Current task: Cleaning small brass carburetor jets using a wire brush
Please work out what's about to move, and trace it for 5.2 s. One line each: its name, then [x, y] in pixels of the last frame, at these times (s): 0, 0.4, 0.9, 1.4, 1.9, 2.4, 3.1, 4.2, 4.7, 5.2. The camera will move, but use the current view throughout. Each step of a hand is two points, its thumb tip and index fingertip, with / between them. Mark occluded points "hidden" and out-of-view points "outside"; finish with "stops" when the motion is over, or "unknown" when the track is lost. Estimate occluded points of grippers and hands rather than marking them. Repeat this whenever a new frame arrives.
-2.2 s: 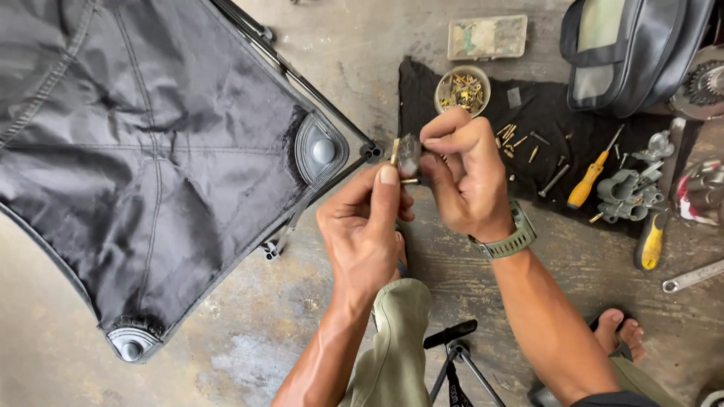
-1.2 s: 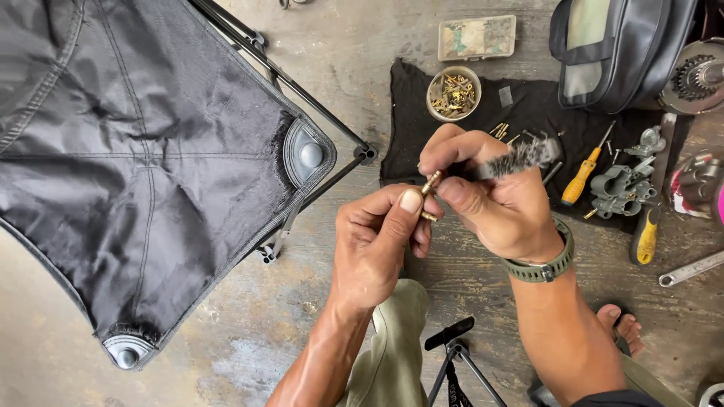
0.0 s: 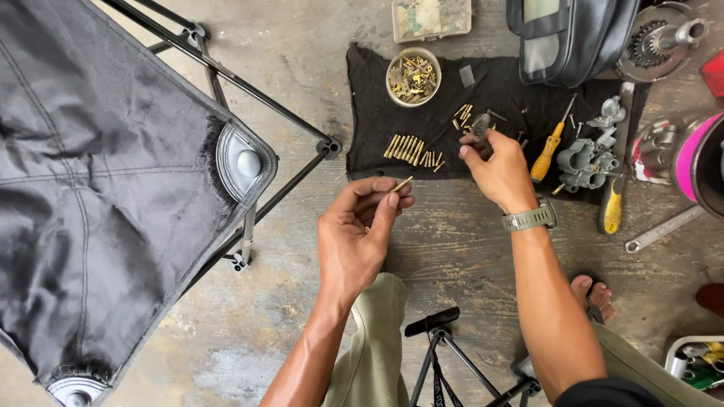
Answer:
small wire brush: [482, 128] [510, 184] [520, 211] [479, 206] [409, 180] [382, 173] [372, 175] [480, 146] [457, 143] [444, 161]
long brass jet tube: [402, 184] [434, 213] [439, 225] [418, 210] [367, 175] [359, 184] [352, 176] [444, 164] hidden hidden
left hand: [397, 196]/[397, 181] [424, 232]/[410, 220] [430, 243]/[410, 228] [415, 222]/[409, 205] [360, 191]/[353, 174] [361, 198]/[323, 196] [348, 194]/[310, 201] [444, 170]/[430, 152] [394, 163]/[389, 147] [386, 162]/[380, 146]
right hand: [466, 149]/[464, 142] [456, 202]/[444, 186] [453, 224]/[445, 213] [470, 230]/[471, 177] [419, 188]/[421, 176] [397, 175]/[396, 165] [386, 174]/[383, 163] [449, 160]/[454, 151] [451, 161]/[455, 157] [436, 176]/[448, 159]

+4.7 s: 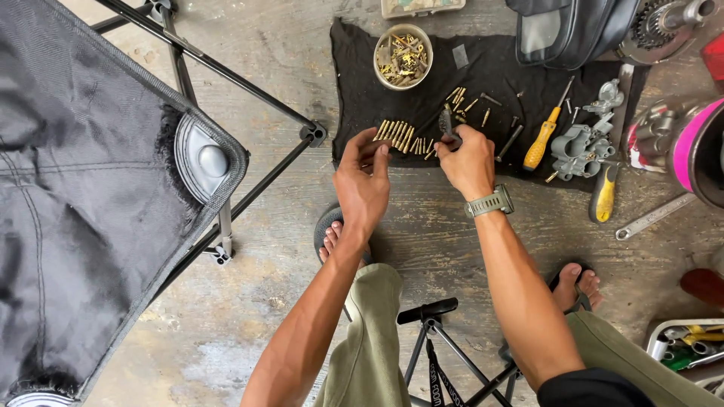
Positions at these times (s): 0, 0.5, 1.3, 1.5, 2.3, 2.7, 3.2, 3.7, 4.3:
small wire brush: [448, 127] [434, 145] [495, 108] [500, 106] [495, 144] [462, 114] [555, 157] [561, 179] [557, 175]
long brass jet tube: hidden hidden hidden hidden hidden [426, 143] [457, 157] [467, 162] [463, 160]
thick brass jet holder: [460, 118] [460, 118] [460, 118] [460, 118] [460, 118] [468, 129] [484, 155] [489, 163] [489, 161]
left hand: [382, 149]/[376, 132] [373, 148]/[366, 132] [377, 145]/[377, 131] [389, 147]/[390, 133] [461, 179]/[460, 150] [425, 151]/[427, 127] [450, 161]/[456, 146] [459, 169]/[464, 151] [456, 166]/[462, 149]
right hand: [441, 145]/[445, 142] [425, 162]/[438, 144] [482, 118]/[495, 113] [487, 116]/[496, 117] [471, 163]/[468, 160] [459, 128]/[469, 117] [483, 163]/[492, 146] [487, 170]/[495, 159] [488, 165]/[494, 156]

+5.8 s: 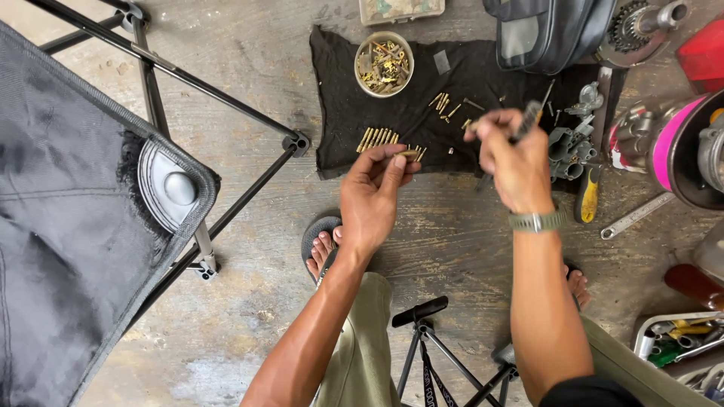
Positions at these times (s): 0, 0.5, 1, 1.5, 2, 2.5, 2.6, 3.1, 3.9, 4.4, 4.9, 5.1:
small wire brush: [525, 124] [521, 170] [532, 185] [510, 190] [500, 193] [524, 206] [535, 217] [561, 252] [533, 232] [505, 212] [464, 206] [420, 235]
long brass jet tube: [407, 154] [432, 173] [438, 180] [444, 198] [439, 198] [446, 200] [451, 205] [458, 221] [445, 198] [436, 191] [394, 234] [300, 282]
thick brass jet holder: hidden [453, 173] [459, 181] [460, 196] [454, 198] [466, 200] [472, 205] [483, 221] [467, 205] [438, 210] [402, 250] [323, 287]
left hand: [401, 159]/[404, 148] [424, 178]/[427, 163] [432, 185]/[436, 170] [438, 204]/[440, 191] [434, 202]/[437, 190] [444, 206]/[447, 192] [450, 212]/[452, 197] [458, 226]/[463, 210] [442, 204]/[446, 178] [452, 220]/[434, 154] [412, 263]/[391, 205] [335, 300]/[279, 263]
right hand: [485, 128]/[482, 121] [457, 176]/[461, 165] [463, 187]/[469, 176] [466, 193]/[463, 186] [461, 199]/[458, 191] [470, 207]/[474, 194] [474, 211]/[479, 198] [484, 228]/[488, 215] [472, 213]/[473, 200] [446, 206]/[440, 204] [435, 242]/[408, 211] [442, 255]/[381, 204]

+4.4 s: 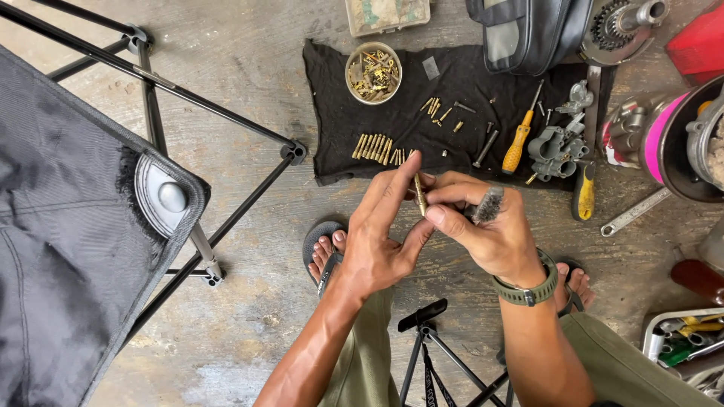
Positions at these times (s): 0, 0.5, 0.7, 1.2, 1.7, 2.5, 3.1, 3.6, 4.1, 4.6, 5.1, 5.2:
small wire brush: [485, 207] [438, 200] [386, 226] [218, 296] [191, 297] [141, 321] [171, 274] [167, 271] [170, 275] [142, 311] [127, 316] [131, 291]
long brass jet tube: [419, 189] [368, 229] [272, 271] [112, 346] [86, 352] [30, 357] [72, 352] [60, 361] [74, 339] [68, 325] [54, 328] [56, 336]
thick brass jet holder: [423, 208] [378, 252] [287, 298] [140, 369] [120, 377] [107, 374] [97, 373] [86, 380] [105, 365] [105, 359] [92, 362] [89, 363]
left hand: [436, 217]/[413, 154] [390, 256]/[361, 200] [310, 290]/[247, 252] [173, 346]/[39, 344] [161, 352]/outside [126, 367]/outside [135, 364]/[2, 344] [121, 375]/outside [126, 365]/[29, 319] [113, 362]/[37, 301] [102, 367]/[28, 306] [95, 369]/[25, 309]
right hand: [429, 203]/[423, 201] [411, 236]/[388, 208] [406, 244]/[351, 199] [243, 291]/[249, 289] [214, 285]/[212, 284] [156, 304]/[157, 309] [191, 262]/[196, 263] [193, 260]/[190, 262] [187, 263]/[191, 257] [138, 296]/[155, 282] [121, 292]/[136, 285] [131, 270]/[147, 264]

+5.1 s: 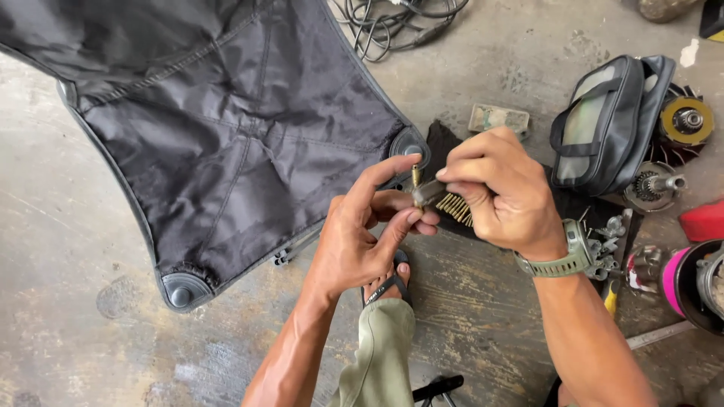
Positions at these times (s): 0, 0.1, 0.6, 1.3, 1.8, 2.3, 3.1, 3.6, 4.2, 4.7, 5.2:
small wire brush: [430, 192] [444, 180] [447, 173] [450, 173] [452, 192] [453, 193] [502, 178] [551, 178] [579, 208] [579, 217] [569, 222]
long brass jet tube: [415, 177] [411, 182] [419, 188] [427, 195] [431, 193] [433, 193] [459, 204] [507, 194] [438, 198] [440, 199] hidden
thick brass jet holder: [415, 203] [414, 203] [422, 209] [427, 215] [433, 213] [437, 211] [450, 219] hidden hidden hidden hidden
left hand: [415, 209]/[417, 161] [413, 208]/[412, 163] [424, 218]/[419, 170] [432, 229]/[428, 179] [440, 227]/[431, 176] [444, 224]/[428, 175] [447, 232]/[451, 176] [510, 200]/[512, 190] [435, 205]/[431, 202] [438, 208]/[431, 205] [460, 197]/[467, 188]
right hand: [453, 174]/[445, 178] [467, 165]/[463, 169] [472, 161]/[471, 162] [476, 170]/[472, 165] [471, 189]/[473, 183] [471, 189]/[470, 187] [478, 210]/[461, 179] [508, 187]/[515, 170] [561, 215]/[558, 203] [570, 226]/[567, 220] [560, 229]/[556, 225]

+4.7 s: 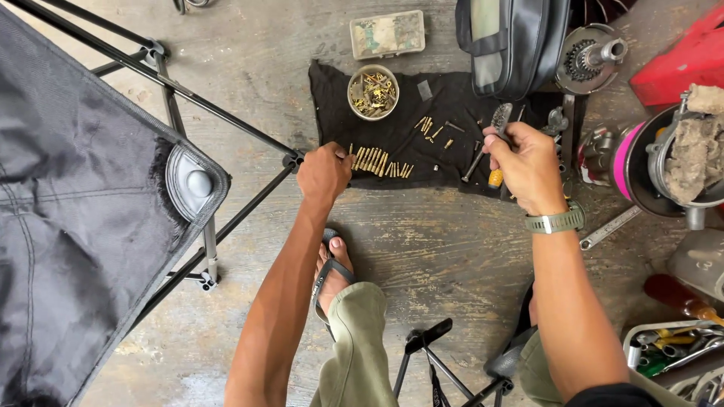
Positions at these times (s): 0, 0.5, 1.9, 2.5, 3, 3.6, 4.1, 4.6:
small wire brush: [500, 124] [493, 132] [473, 135] [471, 158] [464, 172] [455, 173] [457, 172] [469, 150]
short brass jet: [448, 144] [448, 144] [458, 136] [439, 174] [442, 195] [435, 193] [435, 191] hidden
left hand: [352, 160]/[345, 159] [360, 147]/[366, 133] [379, 141]/[387, 134] [438, 182]/[436, 168] [442, 201]/[441, 195] [437, 199]/[433, 194] [436, 196]/[432, 189] [423, 169]/[422, 160]
right hand: [491, 140]/[488, 132] [484, 145]/[480, 140] [461, 144]/[462, 132] [449, 178]/[448, 168] [442, 190]/[444, 186] [441, 190]/[444, 188] [445, 188]/[449, 190] [454, 160]/[458, 161]

